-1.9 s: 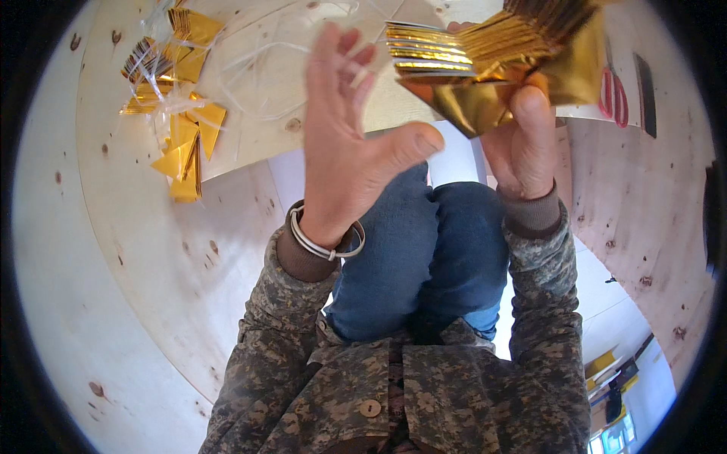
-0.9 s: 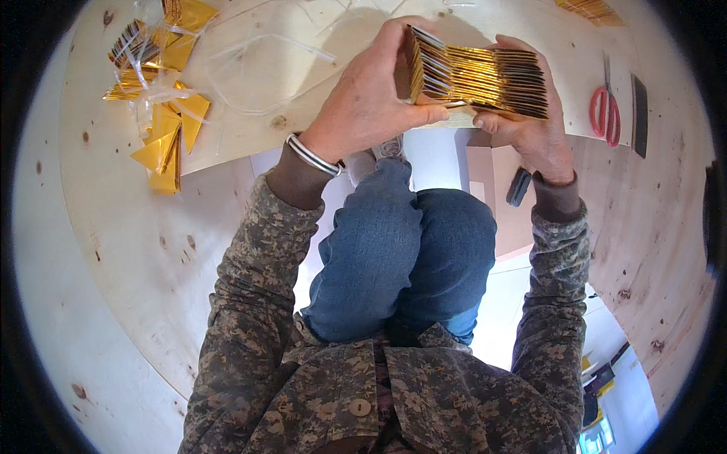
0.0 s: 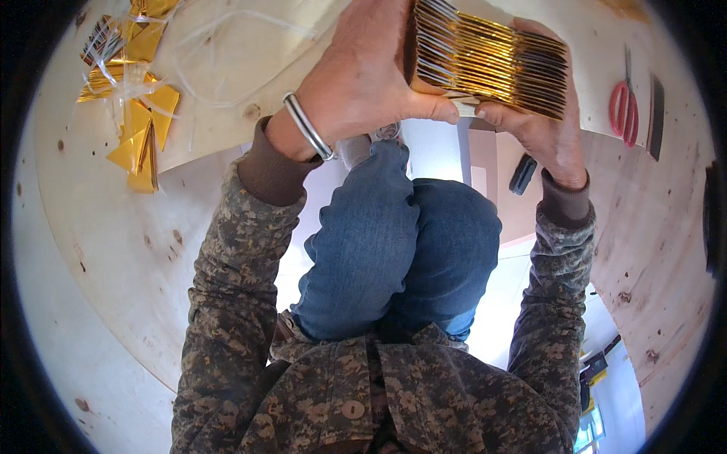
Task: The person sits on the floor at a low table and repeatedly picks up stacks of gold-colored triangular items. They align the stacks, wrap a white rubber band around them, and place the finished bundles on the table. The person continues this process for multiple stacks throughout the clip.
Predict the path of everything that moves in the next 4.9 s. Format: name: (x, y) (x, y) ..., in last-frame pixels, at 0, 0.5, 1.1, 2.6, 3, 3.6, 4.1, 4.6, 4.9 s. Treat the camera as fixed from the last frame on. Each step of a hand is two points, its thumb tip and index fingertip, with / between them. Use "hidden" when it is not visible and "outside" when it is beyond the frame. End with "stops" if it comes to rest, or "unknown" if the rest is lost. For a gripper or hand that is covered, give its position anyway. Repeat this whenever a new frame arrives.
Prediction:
stack of folded gold foil papers: (488, 59) (485, 59) (489, 65) (473, 446) (471, 444) (465, 437) (461, 439) (459, 431) (460, 429)
left hand: (451, 113)/outside (447, 106)/(436, 3) (445, 108)/(433, 19) (435, 432)/outside (435, 430)/outside (424, 417)/(434, 439) (423, 420)/(435, 442) (422, 412)/(436, 432) (422, 412)/(436, 425)
right hand: (477, 117)/(511, 33) (473, 112)/(501, 42) (474, 118)/(501, 52) (449, 452)/(529, 422) (446, 446)/(518, 433) (434, 438)/(501, 433) (435, 441)/(500, 432) (433, 436)/(495, 429) (433, 433)/(497, 422)

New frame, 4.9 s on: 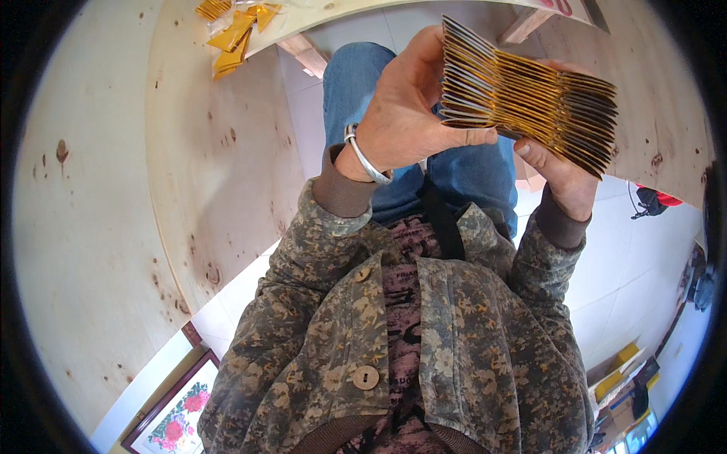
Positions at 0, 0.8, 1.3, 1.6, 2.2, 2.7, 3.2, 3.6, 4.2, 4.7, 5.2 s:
stack of folded gold foil papers: (528, 99) (529, 100) (530, 99) (529, 99) (529, 101) (528, 107) (530, 115) (528, 125) (509, 100) (497, 116) (504, 112)
left hand: (490, 154)/(479, 47) (491, 153)/(481, 49) (489, 150)/(478, 53) (490, 150)/(478, 50) (491, 151)/(481, 55) (489, 162)/(476, 51) (487, 162)/(487, 67) (487, 172)/(480, 74) (481, 147)/(454, 54) (473, 172)/(454, 71) (475, 146)/(456, 78)

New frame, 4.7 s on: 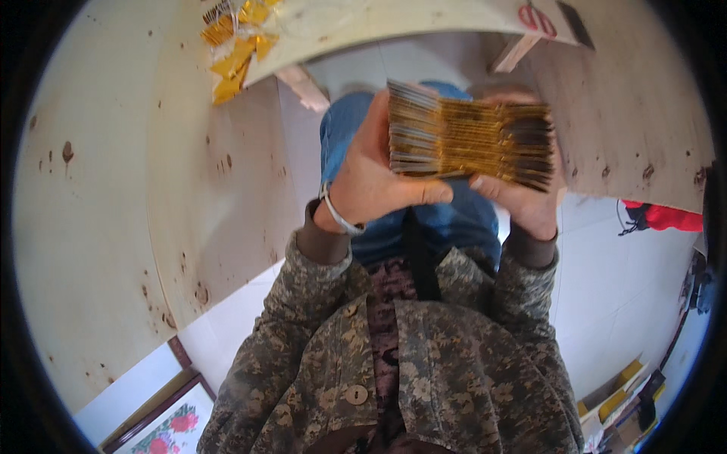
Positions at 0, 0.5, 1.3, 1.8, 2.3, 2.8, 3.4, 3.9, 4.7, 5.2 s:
stack of folded gold foil papers: (471, 138) (479, 134) (480, 140) (494, 142) (487, 148) (506, 139) (503, 133) (508, 133) (518, 148) (529, 155)
left hand: (450, 195)/(430, 98) (452, 170)/(434, 105) (447, 179)/(433, 113) (465, 192)/(445, 116) (459, 196)/(447, 133) (455, 200)/(406, 93) (428, 173)/(400, 137) (425, 170)/(402, 134) (444, 183)/(427, 155) (445, 189)/(430, 157)
right hand: (468, 182)/(495, 103) (465, 177)/(501, 94) (486, 212)/(489, 109) (500, 213)/(498, 112) (486, 205)/(489, 134) (500, 193)/(505, 126) (498, 188)/(527, 117) (505, 194)/(527, 125) (522, 200)/(535, 129) (529, 204)/(549, 135)

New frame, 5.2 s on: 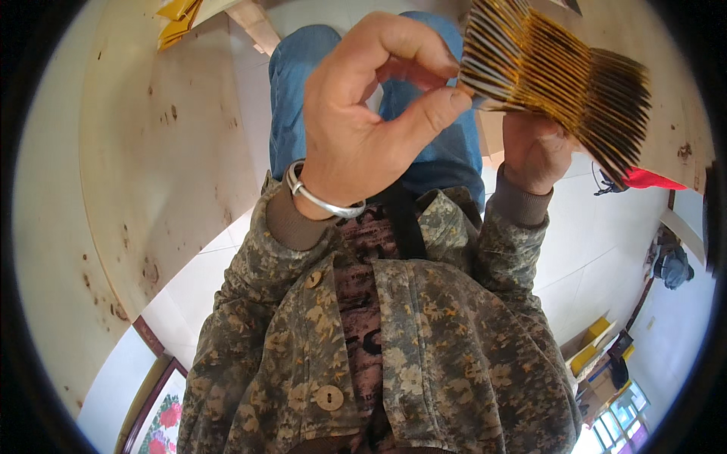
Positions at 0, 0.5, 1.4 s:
left hand: (454, 105)/(439, 59) (438, 105)/(423, 61) (439, 99)/(438, 84)
right hand: (544, 137)/(562, 68) (530, 138)/(557, 67) (530, 129)/(549, 63)

